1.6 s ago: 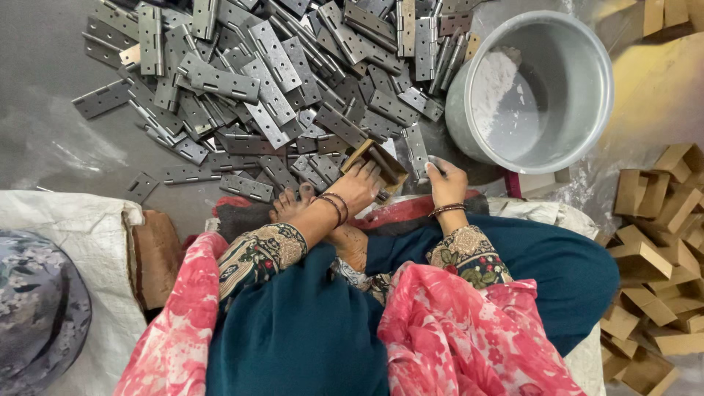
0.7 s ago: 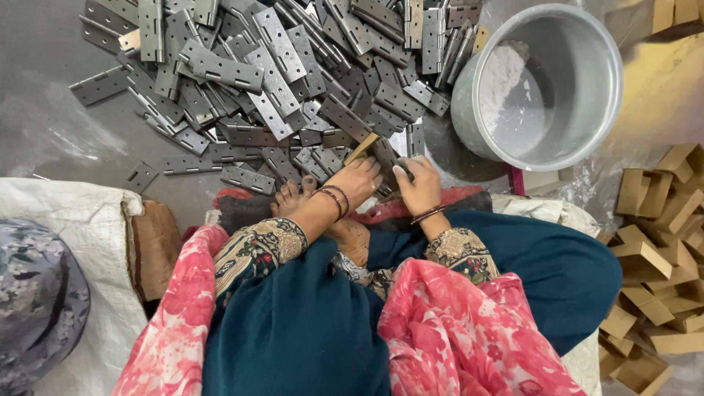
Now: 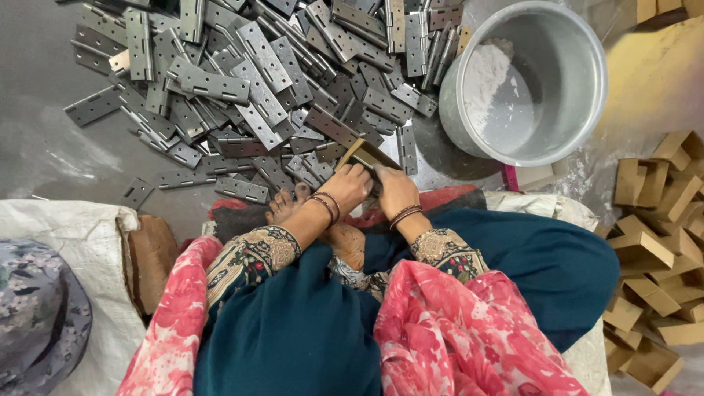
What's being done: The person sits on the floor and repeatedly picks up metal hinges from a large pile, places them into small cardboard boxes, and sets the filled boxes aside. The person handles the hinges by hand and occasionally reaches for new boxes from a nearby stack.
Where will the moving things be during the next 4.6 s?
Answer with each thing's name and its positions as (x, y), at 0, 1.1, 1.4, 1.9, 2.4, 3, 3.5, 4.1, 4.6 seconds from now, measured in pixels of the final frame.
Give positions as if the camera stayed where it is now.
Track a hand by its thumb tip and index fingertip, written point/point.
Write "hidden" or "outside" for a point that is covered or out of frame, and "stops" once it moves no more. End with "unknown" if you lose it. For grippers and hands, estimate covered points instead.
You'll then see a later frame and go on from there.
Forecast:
small brown cardboard box: (368, 167) (363, 165) (363, 165) (365, 170) (365, 172) (367, 173) (334, 155) (342, 158) (330, 157)
steel hinge: (407, 150) (401, 142) (401, 143) (377, 156) hidden hidden hidden hidden hidden
steel hinge: (332, 126) (332, 126) (332, 126) (332, 126) (332, 126) (351, 115) (361, 126) hidden hidden
left hand: (356, 193)/(365, 182) (365, 193)/(377, 181) (367, 193)/(374, 184) (370, 190)/(370, 183) (363, 189)/(370, 171) (357, 191)/(367, 173) (327, 174)/(332, 156) (332, 175)/(337, 153) (321, 174)/(319, 154)
right hand: (383, 180)/(374, 165) (401, 152)/(414, 134) (400, 158)/(416, 134) (394, 174)/(396, 160) (361, 137)/(362, 124) (366, 114)/(365, 107) (368, 143)/(372, 126) (384, 151)/(377, 138) (372, 170)/(376, 151)

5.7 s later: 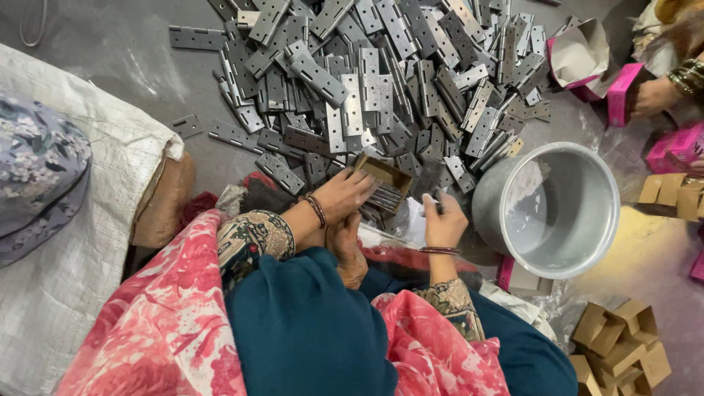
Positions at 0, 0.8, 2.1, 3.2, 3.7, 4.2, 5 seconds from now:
small brown cardboard box: (381, 185) (384, 186) (388, 189) (384, 190) (390, 194) (389, 194) (385, 205)
steel hinge: hidden hidden (431, 183) (393, 171) (399, 175) hidden hidden
left hand: (358, 201)/(379, 180) (364, 201)/(382, 179) (363, 202)/(382, 177) (370, 197)/(391, 176) (364, 201)/(387, 176) (374, 196)/(397, 179) (385, 218)/(401, 194)
right hand: (426, 199)/(433, 193) (432, 178)/(451, 158) (431, 183)/(438, 171) (412, 191)/(408, 180) (419, 195)/(418, 186) (423, 192)/(423, 183) (407, 207)/(414, 190)

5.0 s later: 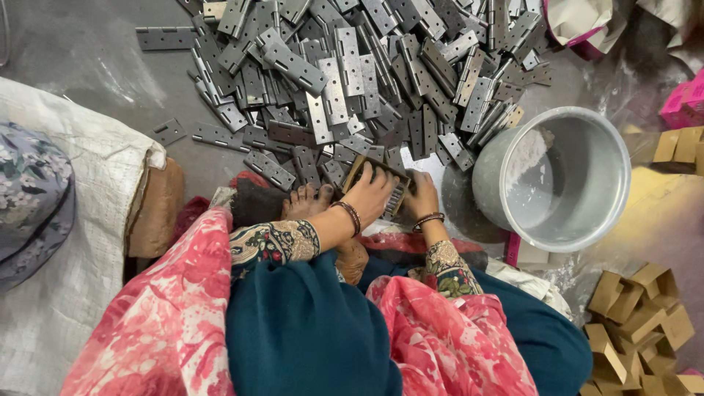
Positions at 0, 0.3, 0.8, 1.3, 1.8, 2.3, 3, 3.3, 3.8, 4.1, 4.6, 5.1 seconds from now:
steel hinge: (394, 161) (394, 161) (428, 181) (418, 185) (419, 186) (419, 186) (428, 170) (388, 171) (387, 168) hidden hidden hidden
steel hinge: (429, 130) (429, 130) (429, 130) (429, 130) (429, 130) (429, 130) (429, 130) (429, 130) (429, 130) (429, 130) (432, 168) (421, 185)
left hand: (381, 202)/(394, 176) (383, 198)/(397, 173) (384, 206)/(394, 184) (366, 216)/(379, 191) (368, 212)/(377, 188) (367, 209)/(374, 191) (368, 208)/(372, 193) (375, 207)/(373, 198) (377, 204)/(380, 189) (375, 204)/(377, 182) (374, 170)/(376, 163) (377, 176)/(370, 172)
right hand: (404, 187)/(409, 169) (409, 189)/(413, 178) (431, 196)/(447, 183) (416, 200)/(431, 182) (418, 203)/(431, 181) (420, 205)/(433, 180) (435, 187)/(439, 174) (404, 181)/(400, 167) (400, 180)/(396, 165) (427, 154)/(432, 140) (422, 181)/(443, 167) (423, 196)/(432, 185)

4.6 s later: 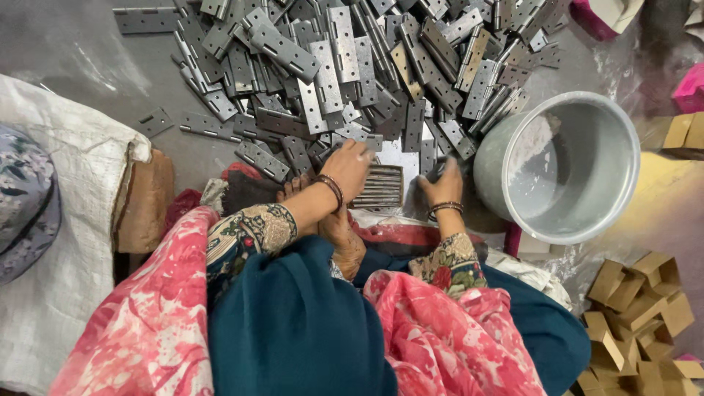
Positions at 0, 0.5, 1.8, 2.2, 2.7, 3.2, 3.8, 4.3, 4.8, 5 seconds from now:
steel hinge: (430, 163) (418, 182) hidden hidden hidden hidden hidden hidden hidden hidden
left hand: (367, 169)/(370, 161) (370, 173)/(363, 169) (372, 174)/(363, 167) (371, 171)/(368, 165) (369, 170)/(372, 161) (369, 174)/(373, 164) (370, 175)/(374, 163) (364, 165)/(374, 160) (379, 183)/(364, 167) (379, 181)/(366, 160)
right hand: (419, 178)/(441, 163) (419, 195)/(429, 182) (394, 211)/(385, 196) (392, 211)/(384, 196) (400, 200)/(396, 185) (414, 172)/(410, 163) (415, 169)/(407, 158) (397, 176)/(385, 165) (399, 178)/(404, 163) (396, 184)/(403, 168)

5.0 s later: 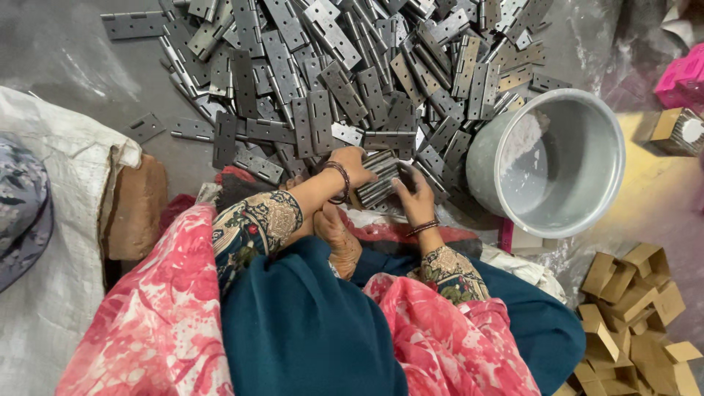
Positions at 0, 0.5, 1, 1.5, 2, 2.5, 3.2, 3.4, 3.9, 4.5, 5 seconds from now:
small brown cardboard box: (376, 178) (384, 193) (392, 199) (400, 175) (382, 143) (387, 140) (380, 141) (380, 141) (380, 141) (380, 151) (398, 146)
metal pot of white powder: (548, 163) (548, 163) (548, 163) (548, 163) (548, 163) (583, 143) (570, 152) (567, 153) (585, 164) stops
left hand: (378, 179)/(364, 157) (380, 210)/(370, 191) (380, 207)/(384, 180) (386, 184)/(399, 150) (360, 137)/(383, 113) (360, 140)/(383, 115) (336, 146)/(349, 114) (335, 148)/(347, 119) (331, 150)/(340, 122) (331, 151)/(345, 123) (345, 122)/(364, 100)
right hand: (396, 181)/(402, 165) (400, 200)/(403, 170) (403, 203)/(406, 180) (413, 178)/(424, 155) (520, 137)/(516, 138) (517, 195)/(523, 173) (503, 161)/(503, 155) (522, 166)/(527, 161) (465, 144)/(472, 134) (386, 173)/(396, 131) (400, 158)/(403, 116)

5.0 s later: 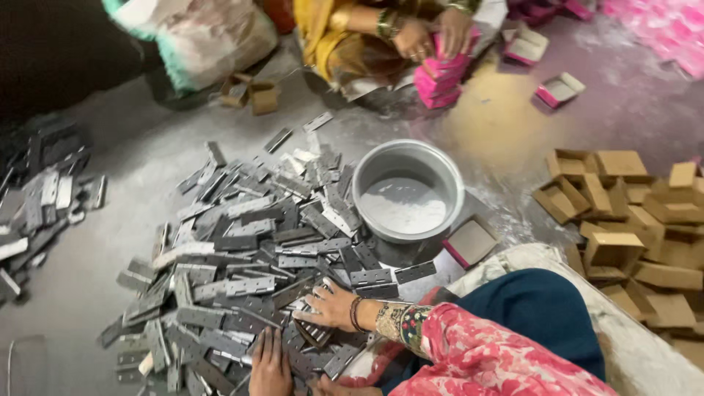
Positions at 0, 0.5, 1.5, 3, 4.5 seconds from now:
small brown cardboard box: (317, 322) (422, 242) (472, 135) (472, 135) hidden
small brown cardboard box: hidden (528, 167) (528, 167) (328, 307) (335, 315)
pink box lid: (471, 242) (471, 242) (471, 242) (433, 210) (374, 122)
left hand: (286, 351)/(277, 329) (290, 365)/(275, 339) (298, 377)/(283, 346) (344, 352)/(343, 329) (347, 349)/(346, 339)
right hand: (331, 318)/(293, 314) (443, 255)/(405, 227) (490, 166)/(492, 159) (415, 241)/(415, 231) (367, 297)/(355, 288)

